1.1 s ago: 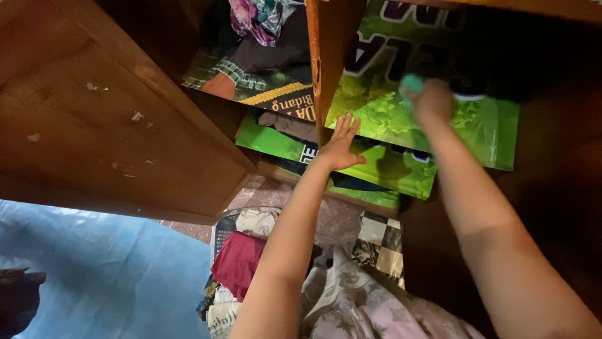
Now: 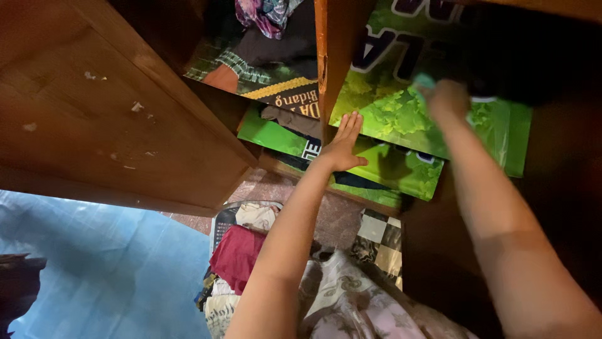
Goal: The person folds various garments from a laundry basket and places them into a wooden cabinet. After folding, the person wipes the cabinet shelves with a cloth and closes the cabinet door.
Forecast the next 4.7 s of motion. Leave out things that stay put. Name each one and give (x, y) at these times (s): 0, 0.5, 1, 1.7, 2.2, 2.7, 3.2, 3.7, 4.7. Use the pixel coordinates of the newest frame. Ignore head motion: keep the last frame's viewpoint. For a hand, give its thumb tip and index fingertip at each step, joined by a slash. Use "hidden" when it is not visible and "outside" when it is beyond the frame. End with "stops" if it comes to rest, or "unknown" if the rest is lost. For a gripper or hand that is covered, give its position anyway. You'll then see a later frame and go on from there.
teal wiping cloth: (431, 89) (389, 110) (412, 129) (424, 117) (409, 117) stops
wooden cabinet door with blue sticker: (103, 113) (103, 113) (103, 113) (103, 113) (103, 113) (103, 113) (103, 113) (103, 113) (78, 202)
left hand: (366, 164)/(360, 114) (367, 165)/(361, 115) (365, 161)/(361, 115) (324, 190)/(307, 151) (234, 210)/(199, 183) (165, 225)/(121, 202) (145, 225)/(100, 206) (125, 220)/(69, 208) (115, 230)/(50, 246)
right hand: (415, 88)/(434, 97) (375, 122)/(381, 94) (399, 142)/(402, 114) (396, 135)/(406, 101) (265, 186)/(254, 157) (193, 202)/(177, 173) (164, 205)/(146, 177) (163, 202)/(143, 177) (185, 215)/(169, 185)

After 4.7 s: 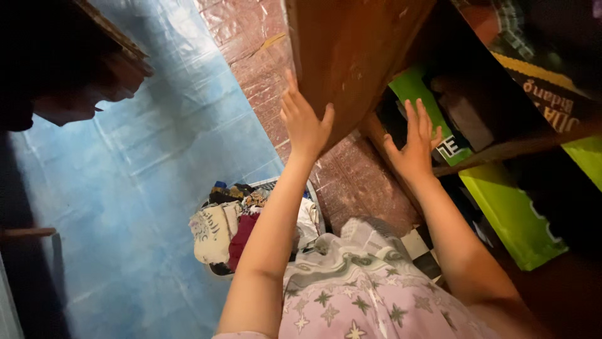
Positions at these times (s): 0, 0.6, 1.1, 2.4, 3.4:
wooden cabinet door with blue sticker: (353, 55) (487, 88) (548, 84) (564, 66) (562, 68)
left hand: (330, 104)/(284, 74) (463, 172)/(453, 125) (543, 171)/(596, 141) (584, 190)/outside (554, 221)/outside
right hand: (385, 139)/(407, 102) (486, 180)/(535, 147) (564, 160)/outside outside outside

